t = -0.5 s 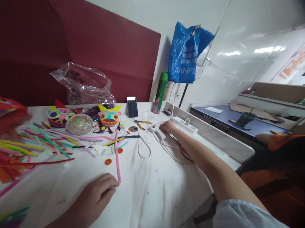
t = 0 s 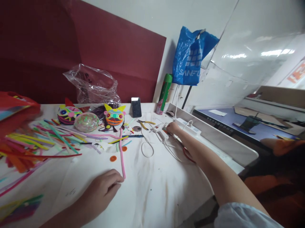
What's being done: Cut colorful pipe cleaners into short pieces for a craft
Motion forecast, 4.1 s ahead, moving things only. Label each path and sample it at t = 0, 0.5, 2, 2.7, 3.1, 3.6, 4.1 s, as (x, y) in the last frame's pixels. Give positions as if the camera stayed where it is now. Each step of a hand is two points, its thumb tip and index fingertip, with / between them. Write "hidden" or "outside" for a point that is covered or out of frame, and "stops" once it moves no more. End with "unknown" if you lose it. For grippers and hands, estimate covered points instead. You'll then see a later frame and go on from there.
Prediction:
bunch of short colorful pipe cleaner pieces: (26, 208) (26, 208) (26, 208) outside outside outside (11, 220)
left hand: (119, 182)/(122, 188) (118, 184)/(121, 189) (2, 227)/outside (11, 212)/(29, 201) outside outside/(5, 218) outside/(13, 206)

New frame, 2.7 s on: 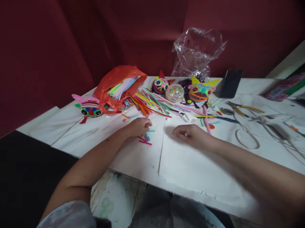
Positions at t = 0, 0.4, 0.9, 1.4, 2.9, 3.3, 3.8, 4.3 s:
bunch of short colorful pipe cleaner pieces: (146, 136) (145, 135) (145, 135) (147, 131) (158, 118) (160, 116) (160, 119) (155, 120)
left hand: (147, 127)/(151, 127) (141, 118)/(143, 120) (143, 127)/(144, 129) (144, 125)/(146, 125) (145, 124)/(147, 123) (141, 120)/(142, 122) (143, 122)/(145, 122) (152, 126)/(151, 116)
right hand: (176, 135)/(174, 138) (153, 133)/(153, 135) (155, 131)/(154, 133) (159, 127)/(155, 128) (154, 121)/(156, 121) (156, 119)/(158, 119) (158, 123)/(158, 119) (151, 124)/(152, 125)

